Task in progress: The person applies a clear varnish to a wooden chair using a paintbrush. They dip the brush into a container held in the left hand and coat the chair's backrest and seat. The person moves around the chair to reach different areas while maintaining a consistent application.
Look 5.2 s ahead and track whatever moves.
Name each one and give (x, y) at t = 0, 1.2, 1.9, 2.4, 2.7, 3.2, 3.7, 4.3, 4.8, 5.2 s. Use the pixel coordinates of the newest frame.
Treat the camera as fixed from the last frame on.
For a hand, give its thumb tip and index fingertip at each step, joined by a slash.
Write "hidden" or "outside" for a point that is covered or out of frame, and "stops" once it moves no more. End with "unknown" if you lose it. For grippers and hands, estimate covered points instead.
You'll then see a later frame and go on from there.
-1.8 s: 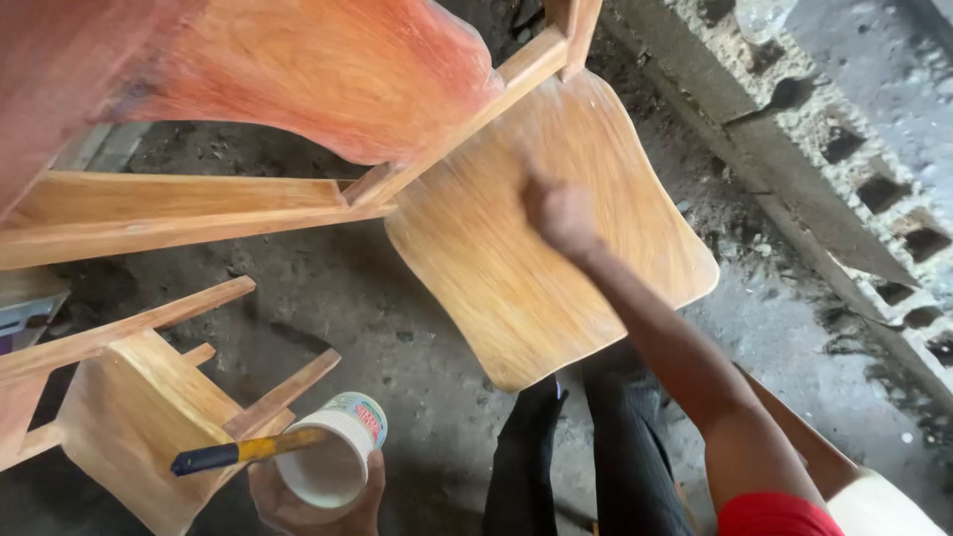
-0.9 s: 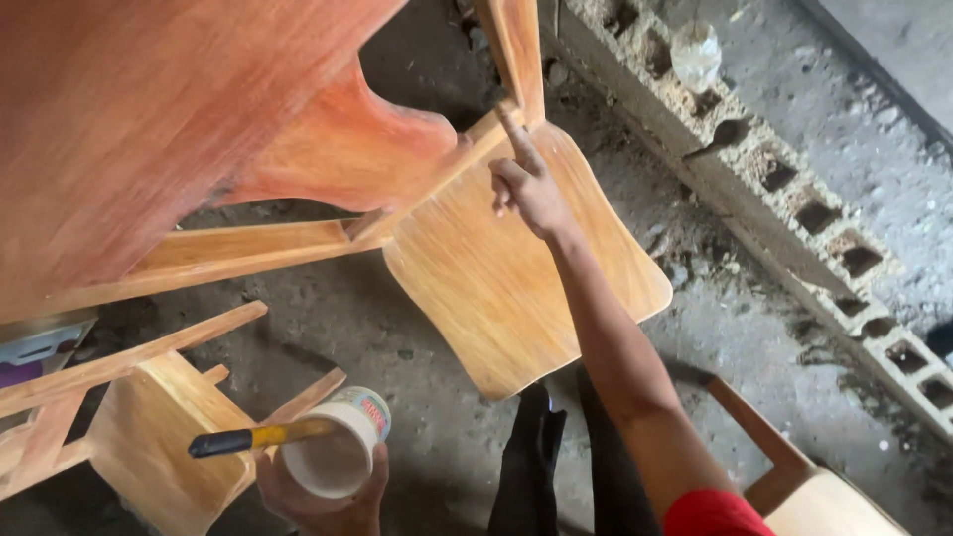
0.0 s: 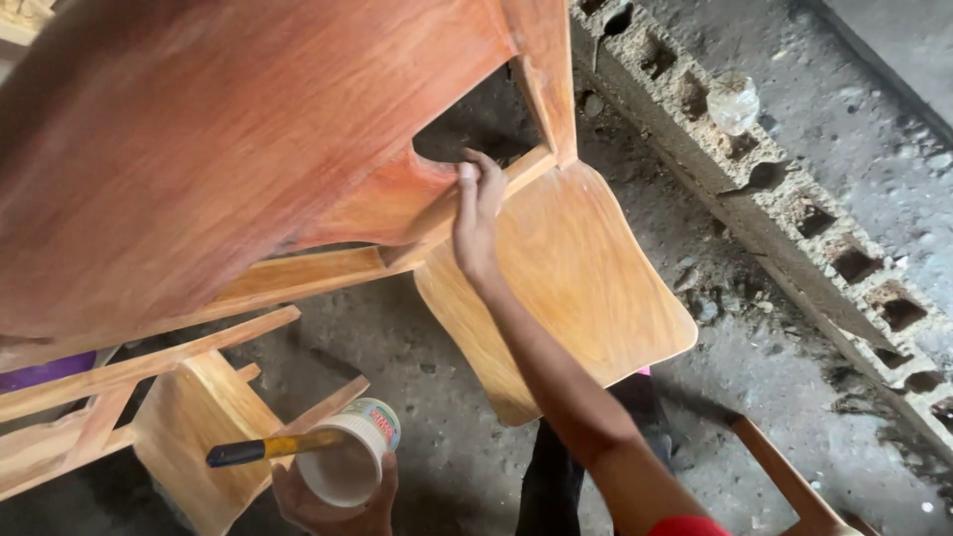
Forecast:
white plastic varnish cup: (347, 453) (348, 495) outside outside outside outside outside outside (371, 487) (373, 479)
paintbrush with yellow and black handle: (284, 445) (289, 489) outside outside outside outside outside outside (325, 486) (327, 475)
left hand: (389, 454)/(276, 475) (392, 492)/(282, 525) outside outside outside outside outside outside (408, 491)/(320, 508) (407, 488)/(320, 501)
right hand: (470, 171)/(467, 153) (476, 309)/(469, 280) (423, 300)/(418, 263) (479, 249)/(436, 218) (390, 272)/(340, 280) (423, 238)/(391, 209) (386, 282)/(378, 237) (512, 268)/(514, 242) (458, 239)/(462, 226) (483, 358)/(474, 349)

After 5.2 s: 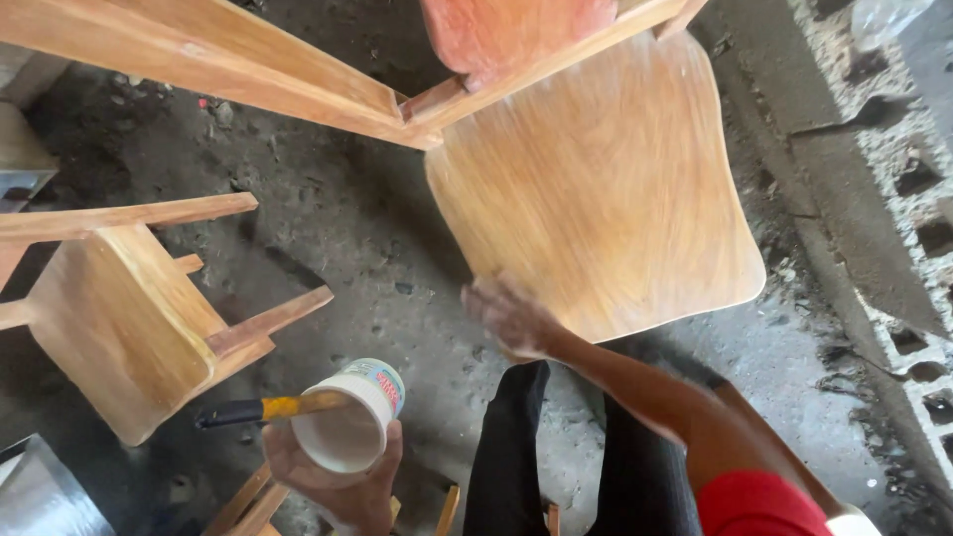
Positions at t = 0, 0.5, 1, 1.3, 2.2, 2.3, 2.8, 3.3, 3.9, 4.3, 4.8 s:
white plastic varnish cup: (347, 417) (363, 422) (376, 403) (359, 417) (297, 441) (292, 436) (381, 409) (585, 485) outside outside outside
paintbrush with yellow and black handle: (281, 406) (281, 410) (285, 391) (261, 418) (210, 439) (204, 428) (296, 390) (566, 376) outside outside (41, 513)
left hand: (392, 432)/(268, 441) (408, 432)/(286, 441) (422, 414)/(298, 415) (411, 433)/(270, 442) (350, 446)/(218, 470) (348, 441)/(212, 464) (439, 427)/(299, 420) (668, 527)/(447, 482) outside outside outside
right hand: (492, 282)/(483, 270) (477, 286)/(462, 265) (725, 255)/(726, 219) (454, 253)/(445, 236) (646, 97)/(641, 114) (625, 104)/(646, 81) (805, 284)/(822, 265) (802, 430)/(789, 385) unknown

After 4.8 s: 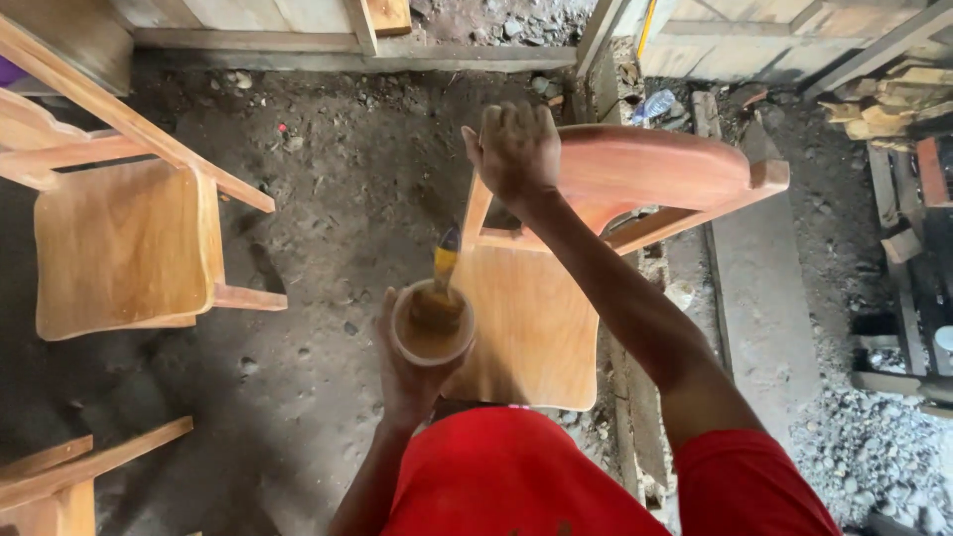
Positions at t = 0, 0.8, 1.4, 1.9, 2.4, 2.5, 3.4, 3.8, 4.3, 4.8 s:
white plastic varnish cup: (432, 323) (556, 278) (572, 276) (557, 274) (555, 279) (554, 277) (563, 273) (570, 280) (569, 284) (574, 293)
paintbrush with yellow and black handle: (442, 274) (599, 232) (612, 277) (588, 295) (577, 282) (584, 281) (597, 279) (603, 277) (601, 299) (622, 297)
left hand: (471, 341)/(393, 295) (583, 299)/(547, 244) (600, 300)/(550, 240) (586, 298)/(531, 242) (579, 299)/(533, 245) (578, 299)/(533, 245) (589, 296)/(542, 240) (593, 305)/(550, 245) (593, 308)/(550, 250) (591, 320)/(558, 258)
right hand: (465, 132)/(494, 118) (595, 244)/(621, 185) (628, 314)/(632, 295) (608, 317)/(605, 295) (590, 301)/(587, 280) (602, 296)/(603, 269) (611, 300)/(618, 284) (615, 299)/(627, 279) (613, 320)/(630, 302) (631, 319)/(650, 302)

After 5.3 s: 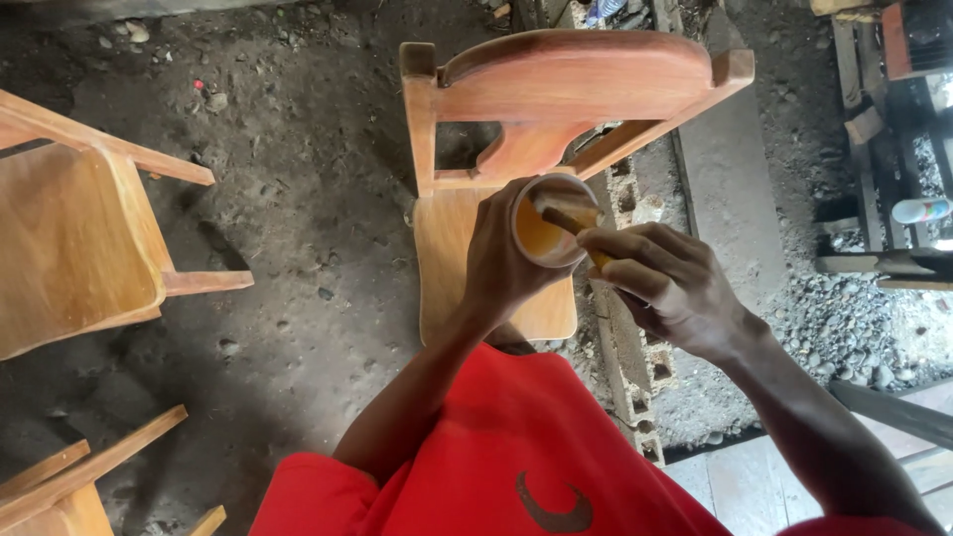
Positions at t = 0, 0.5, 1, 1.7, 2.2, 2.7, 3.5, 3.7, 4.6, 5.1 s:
white plastic varnish cup: (554, 220) (565, 223) (570, 236) (561, 241) (576, 247) (561, 244) (560, 238) (556, 231) (552, 228) (557, 251)
paintbrush with yellow and black handle: (587, 243) (632, 221) (636, 230) (650, 246) (612, 251) (625, 250) (656, 227) (607, 251) (624, 256) (631, 246)
left hand: (578, 243)/(539, 190) (590, 255)/(539, 184) (600, 272)/(541, 196) (589, 279)/(537, 200) (591, 285)/(557, 211) (584, 280)/(541, 206) (584, 281)/(529, 199) (577, 270)/(532, 194) (585, 273)/(524, 193) (587, 290)/(527, 210)
right hand: (593, 270)/(603, 269) (648, 261)/(653, 252) (671, 223)/(684, 205) (657, 262)/(705, 248) (604, 272)/(621, 264) (631, 268)/(661, 253) (667, 235)/(723, 228) (603, 276)/(623, 285) (653, 268)/(687, 253) (675, 232)/(679, 210)

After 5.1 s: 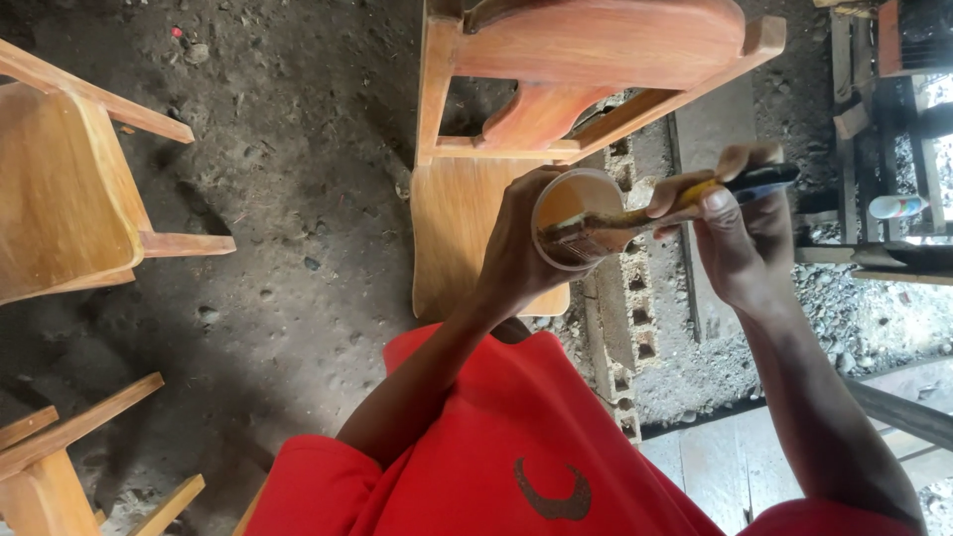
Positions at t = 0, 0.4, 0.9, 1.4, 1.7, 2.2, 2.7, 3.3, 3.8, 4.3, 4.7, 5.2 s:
white plastic varnish cup: (578, 219) (562, 201) (568, 193) (573, 189) (580, 203) (576, 208) (577, 199) (574, 193) (582, 215) (573, 204) (573, 200) (565, 179)
paintbrush with yellow and black handle: (663, 213) (691, 205) (623, 228) (704, 209) (681, 202) (703, 186) (637, 227) (681, 203) (674, 205) (681, 203) (644, 222) (761, 109)
left hand: (604, 260)/(551, 174) (589, 241)/(531, 159) (593, 234)/(546, 153) (602, 232)/(547, 146) (602, 246)/(554, 159) (600, 251)/(550, 163) (602, 245)/(552, 156) (604, 234)/(548, 150) (605, 254)/(569, 171) (600, 248)/(550, 161) (600, 242)/(548, 159) (603, 220)/(536, 138)
right hand: (710, 199)/(716, 176) (714, 214)/(769, 199) (607, 269)/(642, 281) (718, 237)/(763, 227) (728, 191)/(746, 174) (737, 179)/(768, 162) (625, 265)/(657, 267) (707, 210)/(748, 189) (712, 192)/(723, 179) (681, 229)/(717, 223) (631, 256)/(672, 259) (853, 73)/(894, 67)

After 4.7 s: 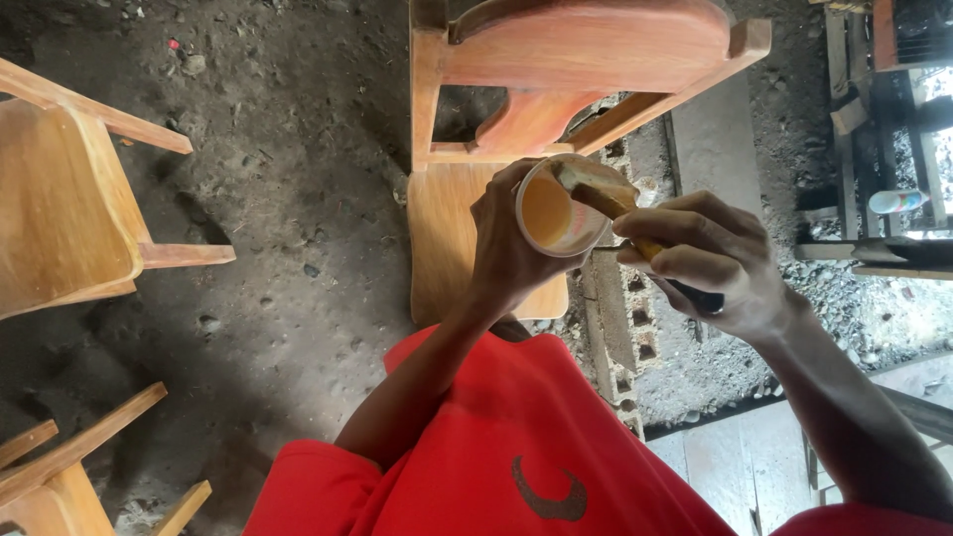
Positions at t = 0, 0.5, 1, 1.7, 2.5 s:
white plastic varnish cup: (561, 205) (552, 186) (563, 185) (557, 183) (509, 207)
paintbrush with yellow and black handle: (630, 228) (742, 113) (682, 160) (748, 165) (833, 53)
left hand: (590, 247)/(535, 166) (591, 225)/(521, 146) (588, 229)/(533, 143) (586, 228)/(528, 144) (545, 247)/(474, 170)
right hand: (618, 262)/(657, 264) (830, 77)/(870, 70) (680, 188)/(709, 146) (776, 189)/(813, 146) (946, 27)/outside

